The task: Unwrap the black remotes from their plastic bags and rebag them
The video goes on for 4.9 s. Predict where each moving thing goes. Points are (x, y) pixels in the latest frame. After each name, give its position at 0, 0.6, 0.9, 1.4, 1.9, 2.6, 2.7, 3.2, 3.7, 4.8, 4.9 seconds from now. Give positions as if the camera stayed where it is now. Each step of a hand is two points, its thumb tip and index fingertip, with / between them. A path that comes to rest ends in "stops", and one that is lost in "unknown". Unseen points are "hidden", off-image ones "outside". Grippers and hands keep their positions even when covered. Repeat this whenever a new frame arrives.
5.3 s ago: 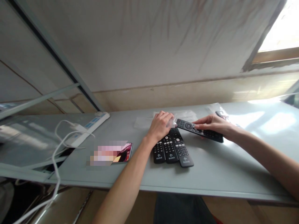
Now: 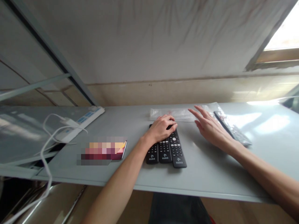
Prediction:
clear plastic bag: (173, 114) (175, 115) (175, 116) (182, 100) (164, 109) (168, 106) (165, 116) (161, 115) (163, 117) (192, 116) (195, 114)
left hand: (177, 125)/(177, 127) (177, 123)/(176, 127) (176, 123)/(175, 129) (177, 122)/(180, 119) (176, 118)/(175, 100) (157, 114)/(168, 97) (158, 115)/(165, 95) (164, 122)/(174, 103) (171, 117)/(179, 105) (174, 119)/(170, 123) (176, 121)/(171, 125)
right hand: (198, 121)/(189, 109) (185, 125)/(182, 118) (188, 126)/(185, 119) (199, 116)/(195, 100) (191, 124)/(182, 112) (187, 128)/(191, 104) (186, 128)/(192, 103) (187, 125)/(195, 101) (186, 123)/(189, 108) (209, 111)/(216, 110) (212, 111)/(220, 109)

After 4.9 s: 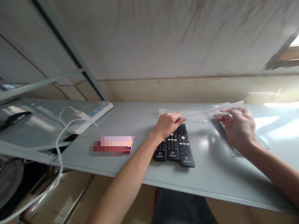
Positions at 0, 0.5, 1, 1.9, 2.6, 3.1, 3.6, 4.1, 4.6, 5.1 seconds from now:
clear plastic bag: (210, 112) (194, 113) (178, 113) (180, 116) (175, 117) (176, 118) (169, 118) (173, 119) stops
left hand: (185, 119)/(180, 123) (162, 109)/(169, 109) (177, 115)/(185, 107) (173, 118)/(177, 119) (165, 115)/(172, 111) (178, 121)/(185, 121) (181, 120)/(183, 121) (178, 122)/(186, 122) (173, 120)/(188, 116) (181, 121)/(186, 118)
right hand: (226, 111)/(234, 109) (213, 115)/(216, 113) (203, 121)/(202, 123) (199, 121)/(201, 118) (198, 124)/(195, 118) (204, 124)/(200, 120) (196, 128)/(195, 123) (198, 125)/(199, 126) (199, 124)/(201, 125) (196, 130)/(191, 126)

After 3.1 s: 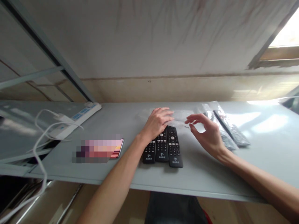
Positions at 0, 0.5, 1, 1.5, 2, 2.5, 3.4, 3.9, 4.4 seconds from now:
clear plastic bag: (165, 119) (159, 119) (162, 119) (163, 120) (163, 122) (160, 122) (156, 123) stops
left hand: (168, 121)/(175, 121) (171, 120)/(173, 121) (168, 122)/(176, 122) (163, 120)/(178, 116) (171, 121)/(175, 118) (173, 125)/(177, 121) stops
right hand: (192, 124)/(188, 121) (185, 128)/(183, 124) (187, 125)/(187, 126) (188, 124)/(189, 125) (185, 131)/(179, 127) (182, 135)/(171, 127) (185, 128)/(180, 114) (186, 127)/(180, 126) (176, 149)/(167, 147)

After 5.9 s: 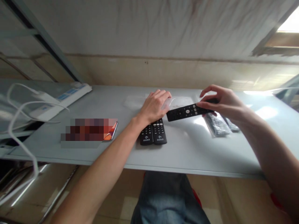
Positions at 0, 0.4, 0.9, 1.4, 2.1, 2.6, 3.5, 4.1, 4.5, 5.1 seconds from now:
black remote control: (192, 110) (194, 103) (186, 102) (177, 103) (150, 108) (167, 95) (208, 113) (209, 115) (208, 115) (216, 114)
clear plastic bag: (149, 103) (146, 102) (146, 106) (153, 103) (152, 109) (180, 91) (207, 107) (206, 109) (205, 110) (212, 112)
left hand: (167, 103)/(170, 101) (168, 104)/(168, 100) (170, 109)/(170, 104) (174, 109)/(182, 94) (169, 104)/(171, 103) (164, 101)/(165, 97) (172, 115)/(177, 109) (171, 115)/(177, 109) (171, 115)/(177, 109) (169, 113)/(176, 109)
right hand: (197, 103)/(201, 98) (203, 89)/(208, 97) (199, 93)/(199, 97) (191, 97)/(197, 97) (177, 112)/(170, 109) (202, 91)/(201, 84) (202, 91)/(203, 96) (197, 105)/(202, 86) (197, 107)/(194, 90) (201, 114)/(192, 99)

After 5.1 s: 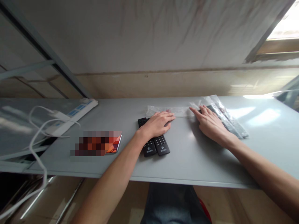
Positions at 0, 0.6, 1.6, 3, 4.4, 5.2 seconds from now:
black remote control: (214, 123) (219, 129) stops
clear plastic bag: (212, 121) (216, 127) stops
clear plastic bag: (170, 111) (170, 111) (179, 102) (165, 116) (171, 113) (158, 115)
left hand: (170, 123)/(176, 119) (166, 120)/(175, 110) (168, 111)/(167, 118) (160, 114)/(172, 106) (160, 115)/(175, 110) (166, 118)/(174, 112)
right hand: (201, 122)/(191, 108) (194, 118)/(183, 105) (200, 105)/(195, 92) (180, 124)/(178, 108) (187, 114)/(190, 116) (180, 124)/(175, 116)

